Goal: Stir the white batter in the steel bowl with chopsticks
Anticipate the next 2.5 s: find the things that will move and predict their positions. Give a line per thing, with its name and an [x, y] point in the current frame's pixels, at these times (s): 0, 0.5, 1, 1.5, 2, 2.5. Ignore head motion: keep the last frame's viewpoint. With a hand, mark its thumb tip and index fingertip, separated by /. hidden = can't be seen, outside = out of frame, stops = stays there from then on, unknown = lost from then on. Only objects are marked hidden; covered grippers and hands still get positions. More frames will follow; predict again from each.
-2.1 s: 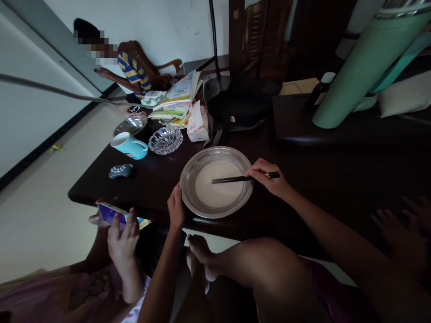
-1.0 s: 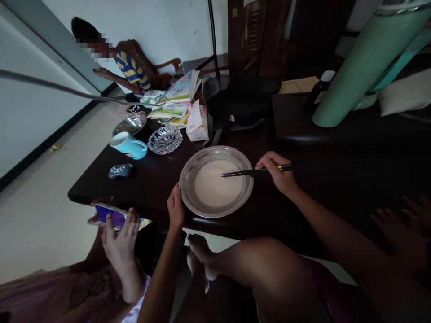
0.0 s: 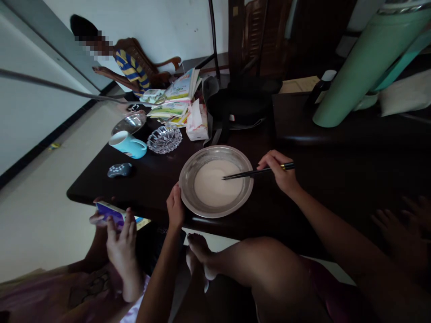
pair of black chopsticks with gold bands: [259, 172] [245, 179] [263, 174] [245, 176] [258, 175] [245, 176]
left hand: [176, 186]/[184, 181] [176, 186]/[184, 182] [177, 186]/[185, 182] [176, 186]/[184, 181] [174, 206]/[165, 194] [290, 283]/[296, 252]
right hand: [262, 157]/[256, 169] [252, 169]/[249, 176] [267, 157]/[259, 167] [253, 167]/[250, 175] [263, 158]/[256, 168] [254, 167]/[250, 175]

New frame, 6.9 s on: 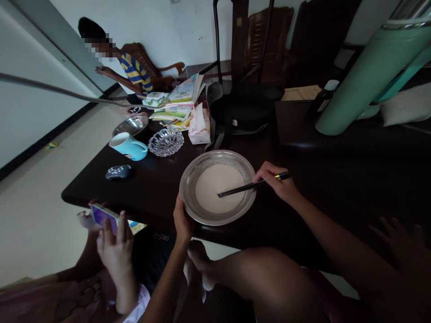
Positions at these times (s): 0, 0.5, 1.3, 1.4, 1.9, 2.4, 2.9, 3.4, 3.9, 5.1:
pair of black chopsticks with gold bands: [254, 185] [259, 178] [258, 182] [248, 185] [259, 180] [246, 183] [263, 178] [248, 186] [262, 178] [249, 183]
left hand: [186, 197]/[188, 189] [188, 199]/[189, 187] [188, 199]/[180, 184] stops

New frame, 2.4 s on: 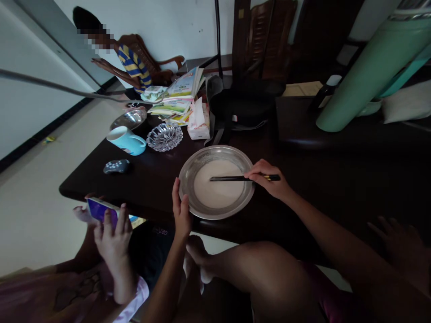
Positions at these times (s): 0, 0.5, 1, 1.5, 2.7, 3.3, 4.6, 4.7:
pair of black chopsticks with gold bands: [245, 179] [262, 174] [246, 182] [261, 174] [248, 179] [251, 182] [253, 180] [251, 176]
right hand: [254, 171]/[251, 177] [264, 161]/[258, 171] [256, 169]/[253, 177] [263, 162]/[258, 172] [258, 168]/[254, 177] [260, 167]/[255, 176] stops

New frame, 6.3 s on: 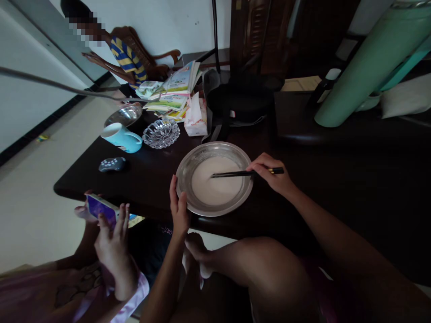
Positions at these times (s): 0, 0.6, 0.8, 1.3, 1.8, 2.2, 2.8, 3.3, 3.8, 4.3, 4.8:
pair of black chopsticks with gold bands: [248, 173] [254, 176] [260, 169] [248, 176] [260, 170] [260, 173] [259, 169] [246, 177] [261, 171] [244, 177] [262, 172]
right hand: [255, 164]/[251, 172] [262, 158]/[255, 168] [263, 156]/[257, 167] [257, 161]/[252, 171] [264, 156]/[258, 168] [265, 155]/[258, 168] [263, 156]/[257, 169] [256, 163]/[251, 172] [264, 156]/[257, 168] [255, 163]/[251, 173] [266, 155]/[258, 167]

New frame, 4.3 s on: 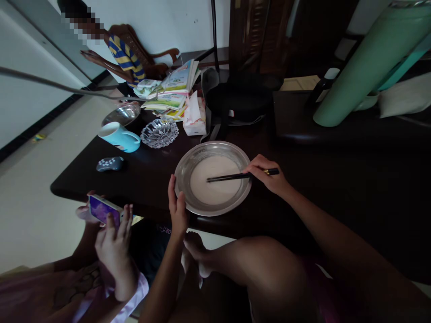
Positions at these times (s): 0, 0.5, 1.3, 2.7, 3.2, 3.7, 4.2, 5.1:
pair of black chopsticks with gold bands: [243, 176] [261, 171] [249, 176] [246, 174] [259, 172] [248, 172] [258, 174] [259, 170]
right hand: [254, 162]/[250, 172] [264, 154]/[257, 166] [258, 160]/[252, 170] [256, 161]/[252, 171] [264, 155]/[257, 167] [257, 161]/[253, 170] [263, 155]/[256, 168] [263, 156]/[255, 167]

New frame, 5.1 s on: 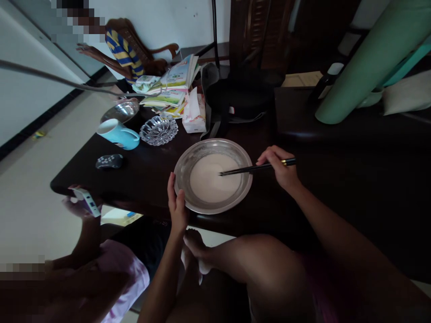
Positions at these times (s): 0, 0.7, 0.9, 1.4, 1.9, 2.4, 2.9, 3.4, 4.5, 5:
pair of black chopsticks with gold bands: [258, 168] [260, 170] [247, 171] [258, 172] [248, 170] [255, 173] [251, 169] [250, 175] [251, 168] [253, 173]

